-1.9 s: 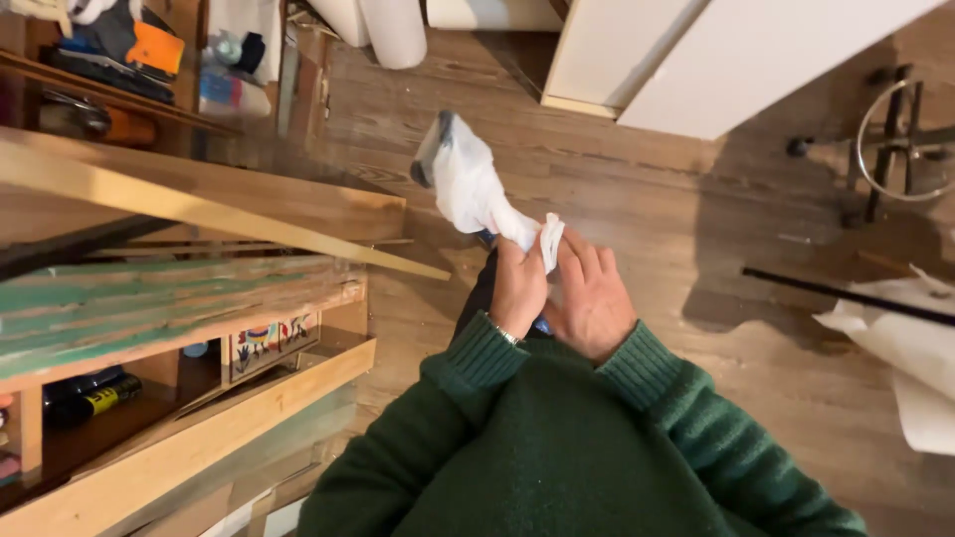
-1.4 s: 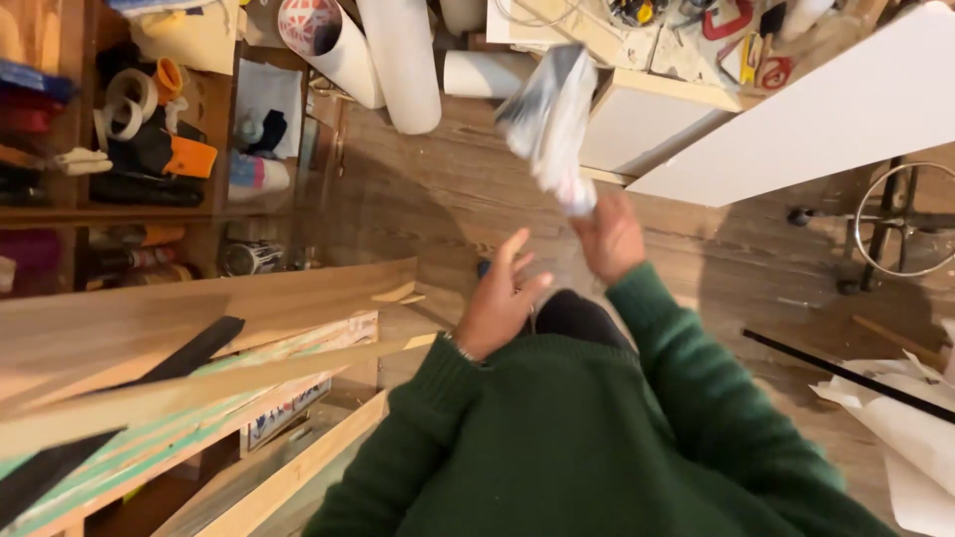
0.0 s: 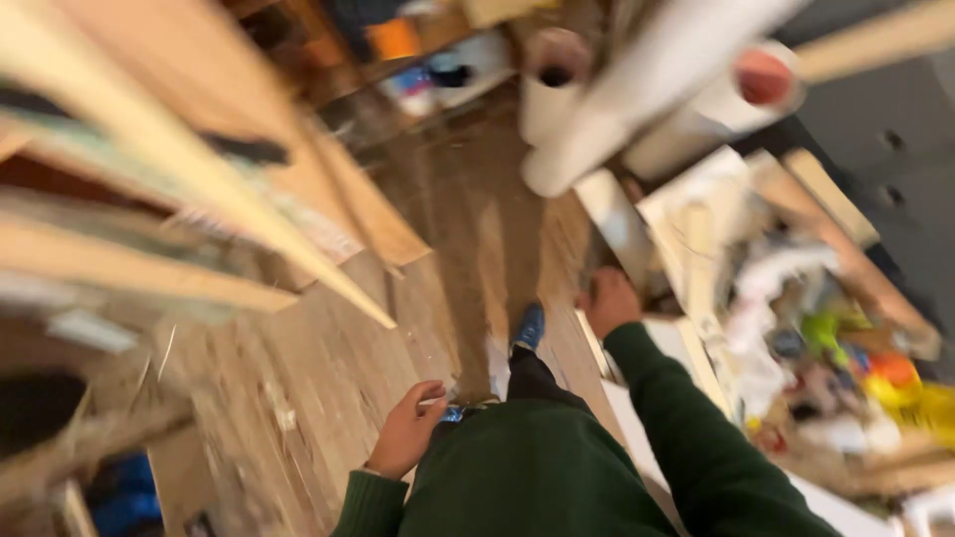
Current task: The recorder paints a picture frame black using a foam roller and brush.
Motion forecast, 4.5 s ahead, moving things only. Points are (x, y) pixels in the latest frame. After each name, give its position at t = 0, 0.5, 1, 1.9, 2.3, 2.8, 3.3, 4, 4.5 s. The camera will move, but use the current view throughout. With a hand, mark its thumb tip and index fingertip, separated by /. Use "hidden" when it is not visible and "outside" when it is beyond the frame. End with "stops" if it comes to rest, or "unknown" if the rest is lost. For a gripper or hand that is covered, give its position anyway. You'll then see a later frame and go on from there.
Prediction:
left hand: (440, 401)/(437, 382) outside outside outside outside outside outside outside outside
right hand: (579, 294)/(596, 273) (362, 458)/(354, 434) (288, 522)/(279, 506) outside outside outside outside outside outside

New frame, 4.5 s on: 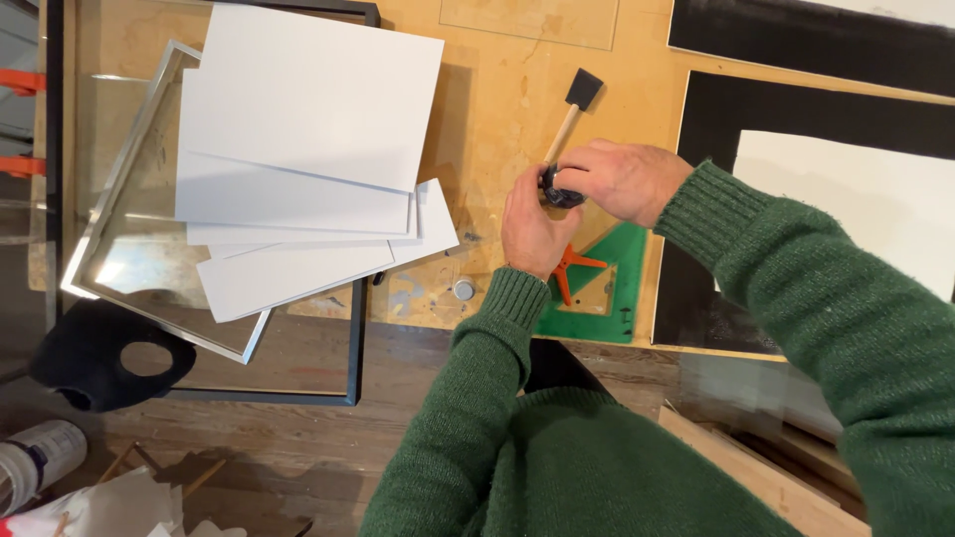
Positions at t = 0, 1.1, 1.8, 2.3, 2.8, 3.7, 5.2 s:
right hand: (591, 193)/(560, 180) (577, 199)/(578, 174) (566, 199)/(601, 169) (566, 204)/(601, 168) (618, 146)/(587, 139) (576, 202)/(585, 156) (561, 196)/(592, 169)

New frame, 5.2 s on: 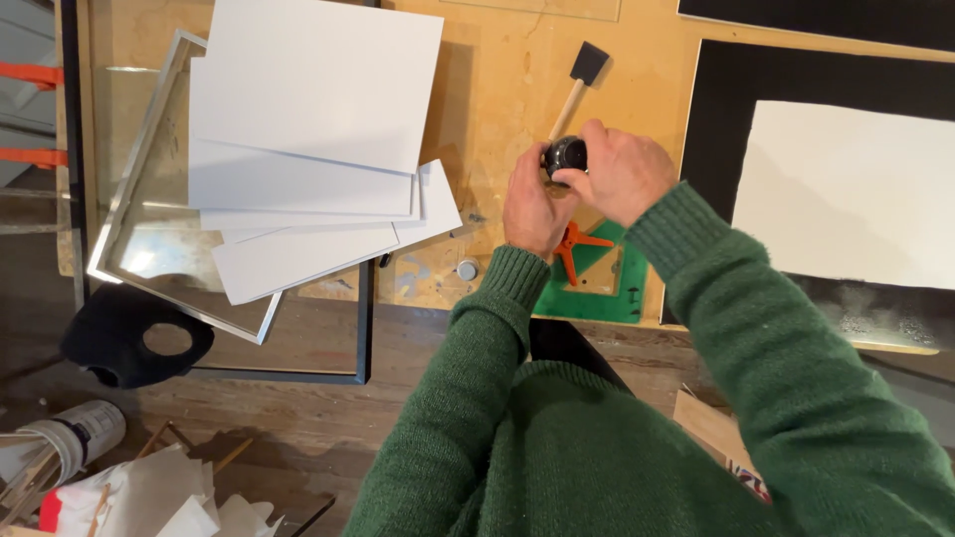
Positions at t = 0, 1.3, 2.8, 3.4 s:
black ink bottle: (561, 161) (570, 167) (656, 332) outside
small black bottle cap: (573, 154) (572, 162) (627, 321) outside
left hand: (575, 185)/(545, 147) (484, 226)/(487, 234) (654, 367)/(674, 304) (680, 419)/(704, 390)
right hand: (561, 175)/(592, 147) (671, 171)/(648, 184) (580, 330)/(632, 288) outside

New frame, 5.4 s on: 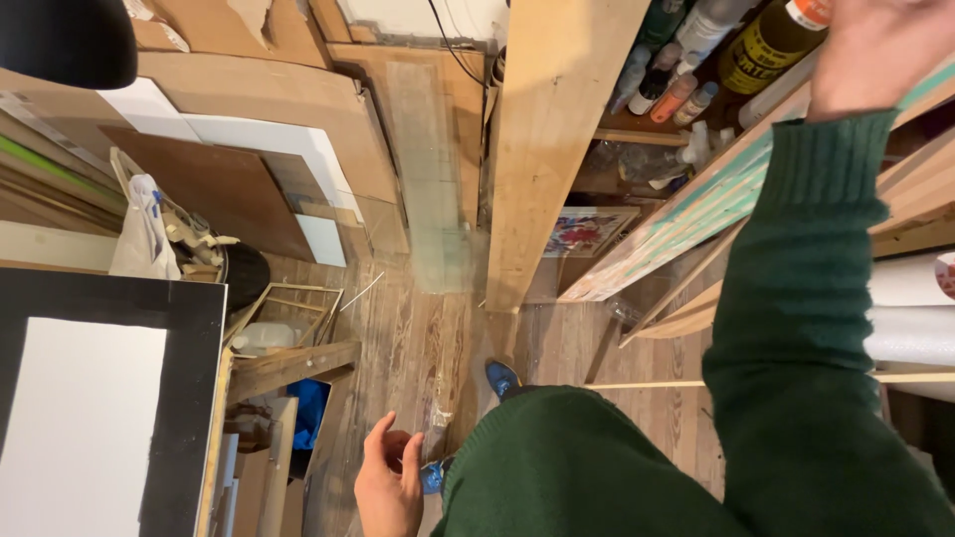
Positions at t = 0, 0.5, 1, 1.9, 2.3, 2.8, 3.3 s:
black ink bottle: hidden hidden (740, 3) (776, 36) (782, 46) (774, 57) hidden
small black bottle cap: hidden hidden hidden (789, 17) (793, 34) (783, 48) hidden

